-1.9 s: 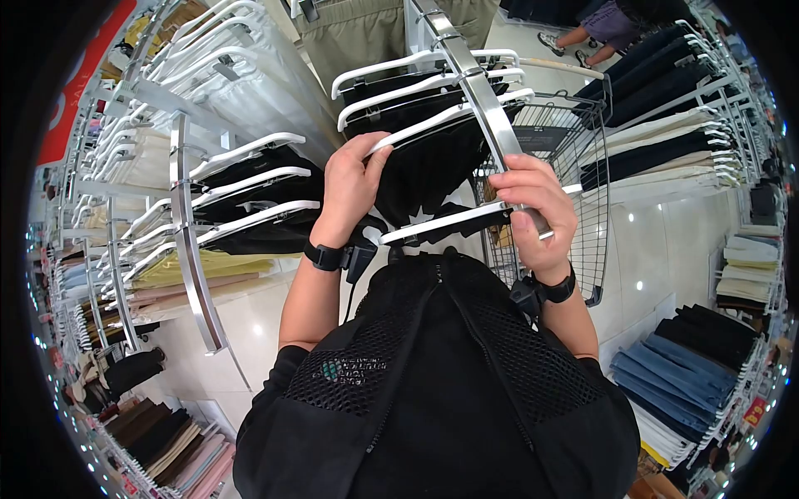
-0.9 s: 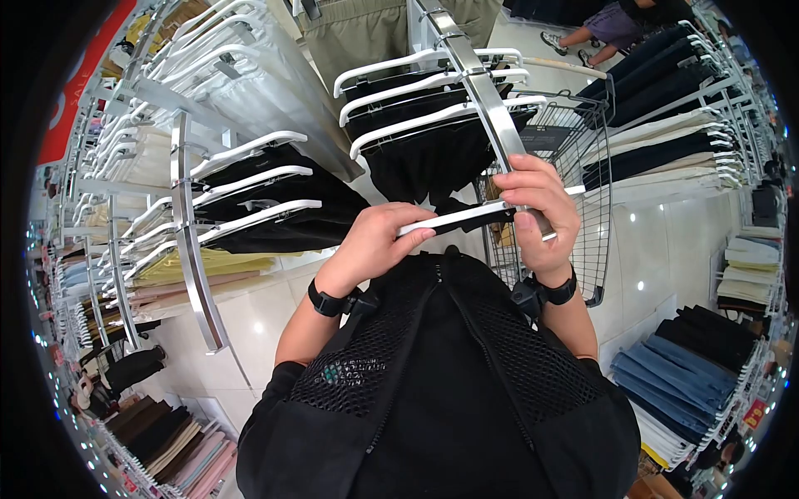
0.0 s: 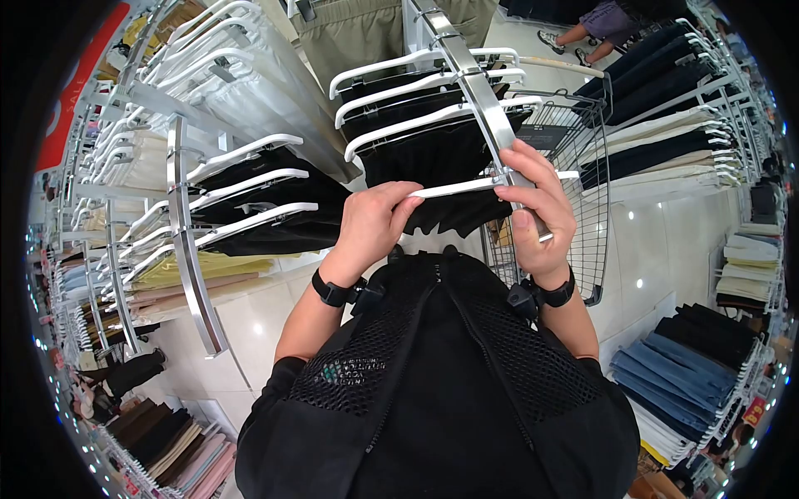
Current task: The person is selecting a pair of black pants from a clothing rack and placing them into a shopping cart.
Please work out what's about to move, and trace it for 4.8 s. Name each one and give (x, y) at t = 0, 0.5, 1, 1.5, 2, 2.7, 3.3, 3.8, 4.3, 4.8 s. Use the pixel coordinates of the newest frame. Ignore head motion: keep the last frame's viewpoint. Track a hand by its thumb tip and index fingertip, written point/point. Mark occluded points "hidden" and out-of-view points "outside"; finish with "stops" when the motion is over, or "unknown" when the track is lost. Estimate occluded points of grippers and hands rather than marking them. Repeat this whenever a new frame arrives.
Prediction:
black pants on white hanger: (452, 206) (452, 204) (451, 208) (450, 212) (450, 209) (449, 203) (448, 198) (445, 190) (430, 191) (430, 191)
right hand: (511, 211)/(500, 189) (513, 210)/(502, 187) (517, 208)/(502, 188) (517, 209)/(501, 190) (517, 208)/(502, 189) (516, 207)/(502, 188) (517, 206)/(503, 185) (516, 212)/(504, 191) (511, 219)/(496, 206) (509, 219)/(500, 215)

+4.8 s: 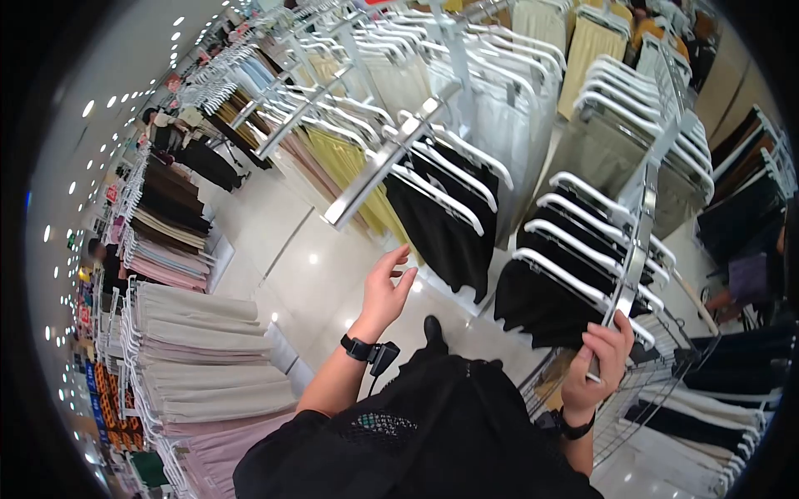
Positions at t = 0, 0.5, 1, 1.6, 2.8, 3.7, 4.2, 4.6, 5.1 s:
bunch of black shorts on hangers: (447, 225) (447, 225) (464, 213) (449, 220) (429, 198) (415, 211) (409, 221) (409, 259) (401, 369)
left hand: (413, 270)/(408, 245) (368, 177)/(364, 161) (414, 149)/(420, 132) (380, 173)/(385, 161) (349, 197)/(355, 194) (366, 202)/(374, 199) (378, 212)/(386, 211) (395, 242)/(398, 241) (379, 295)/(375, 296)
right hand: (587, 348)/(586, 339) (594, 350)/(595, 342) (593, 377)/(622, 388) (428, 200)/(438, 176) (426, 156)/(442, 138) (408, 193)/(424, 182) (408, 217)/(419, 198) (394, 284)/(407, 265) (387, 414)/(404, 402)

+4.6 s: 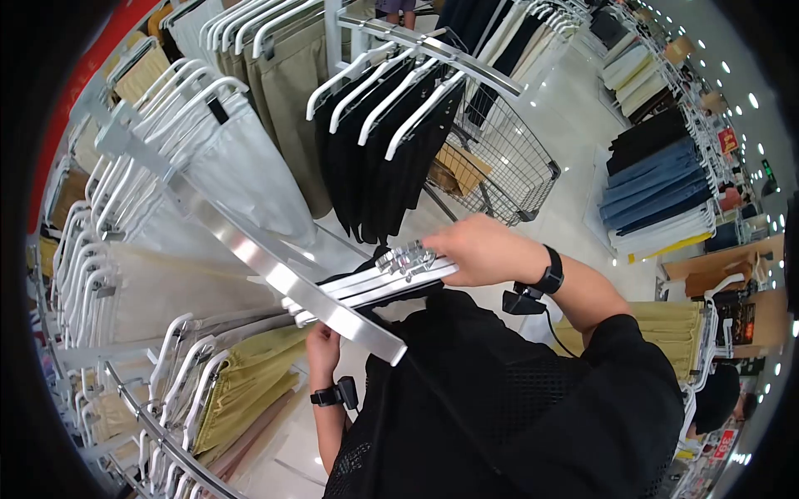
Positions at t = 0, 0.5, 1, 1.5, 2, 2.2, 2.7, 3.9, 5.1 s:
bunch of black shorts on hangers: (381, 287) (451, 298) (512, 256) (538, 159) (504, 194) (500, 190) (490, 221) (469, 209) (469, 209)
metal shopping cart: (487, 162) (487, 162) (487, 162) (487, 162) (487, 162) (487, 162) (488, 115) (474, 117) (452, 81)
left hand: (339, 325)/(335, 324) (385, 356)/(385, 362) (436, 336)/(434, 342) (426, 262)/(424, 264) (442, 206)/(439, 212) (453, 203)/(448, 209) (488, 161)/(467, 168) (464, 154)/(458, 160) (446, 125)/(442, 131)
right hand: (447, 271)/(423, 256) (550, 281)/(536, 266) (621, 226)/(620, 211) (627, 150)/(634, 144) (578, 164)/(580, 156) (577, 155)/(577, 147) (558, 154)/(561, 147) (545, 169)/(550, 169) (527, 126)/(532, 126)

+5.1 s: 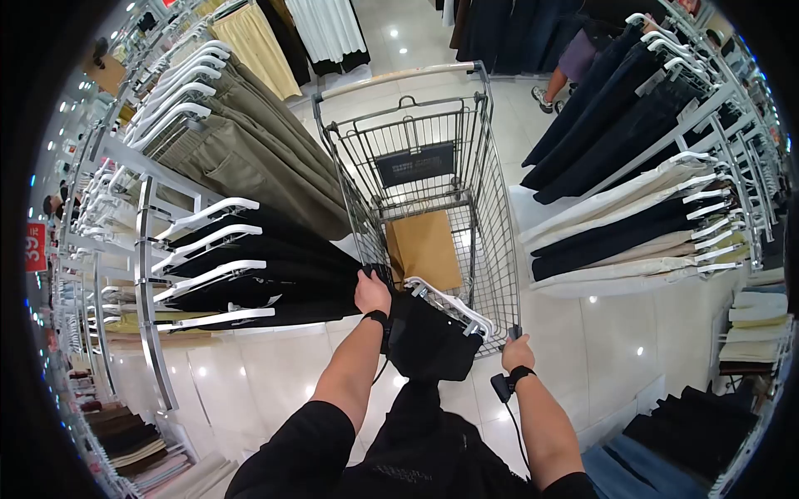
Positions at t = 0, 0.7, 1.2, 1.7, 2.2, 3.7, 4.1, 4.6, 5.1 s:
bunch of black shorts on hangers: (431, 334) (431, 334) (431, 334) (431, 334) (412, 430) (406, 444) (410, 443) (416, 432) (414, 429)
metal shopping cart: (424, 218) (434, 239) (434, 240) (435, 296) (433, 359) stops
left hand: (373, 271)/(365, 274) (385, 409)/(368, 405) (385, 459)/(381, 460) (346, 440)/(347, 441) (307, 445)/(309, 444) (265, 377)/(267, 377) (275, 389)/(276, 388) (275, 411)/(275, 408) (277, 420)/(277, 417)
right hand: (509, 339)/(521, 342) (511, 348)/(524, 345) (506, 367)/(518, 363) (495, 409)/(514, 396) (409, 445)/(424, 431) (403, 468)/(417, 461) (402, 463)/(413, 450) (472, 429)/(484, 422) (466, 432)/(477, 427)

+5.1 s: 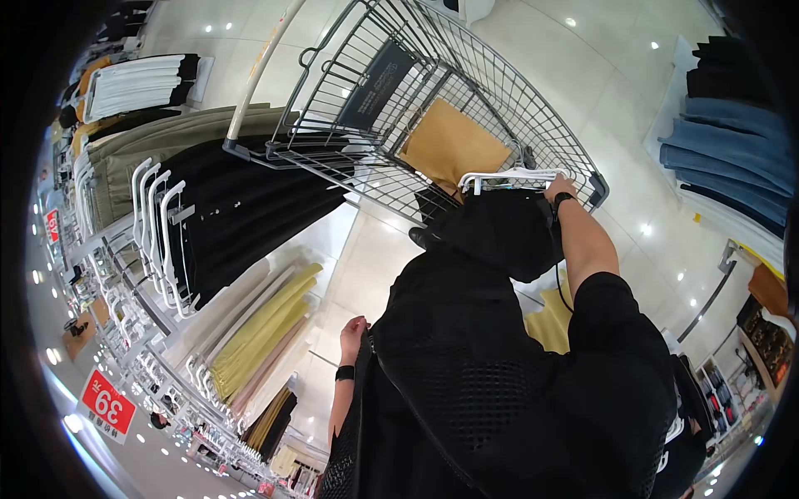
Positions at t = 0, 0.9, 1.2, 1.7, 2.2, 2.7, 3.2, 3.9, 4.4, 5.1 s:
bunch of black shorts on hangers: (502, 227) (503, 222) (493, 220) (476, 234) (475, 241) (486, 237) (486, 236) (426, 251) (378, 262) (378, 262)
black shorts on white hanger: hidden hidden hidden hidden hidden hidden hidden (481, 245) (401, 288) (321, 291)
left hand: (363, 319)/(365, 317) (351, 285)/(352, 283) (335, 293)/(336, 291) (351, 310)/(354, 308) (347, 298)/(349, 296) (346, 296)/(349, 294) (356, 306)/(358, 303) (353, 306)/(355, 303) (307, 309)/(301, 290) (265, 347)/(274, 336)
right hand: (551, 189)/(560, 178) (538, 188)/(552, 177) (530, 194)/(544, 191) (513, 207)/(521, 204) (501, 223)/(508, 221) (511, 203)/(526, 205) (499, 205)/(514, 201) (515, 269)/(521, 271) (336, 413)/(349, 405) (267, 357)/(269, 353)

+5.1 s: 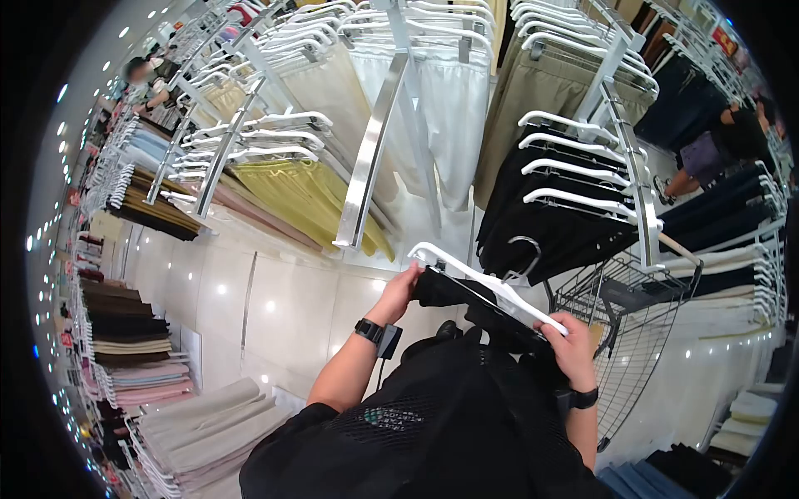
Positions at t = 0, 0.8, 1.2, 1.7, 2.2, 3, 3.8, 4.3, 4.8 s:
black shorts on white hanger: (484, 312) (453, 251) (426, 185) (430, 176) (422, 173) stops
left hand: (414, 264)/(429, 273) (379, 201)/(394, 210) (352, 180)/(364, 186) (343, 191)/(351, 193) (185, 149)/(188, 112) (70, 240)/(65, 185) unknown
right hand: (543, 326)/(541, 325) (484, 224)/(486, 224) (451, 138)/(457, 139) (453, 134)/(458, 128) (370, 7)/outside unknown

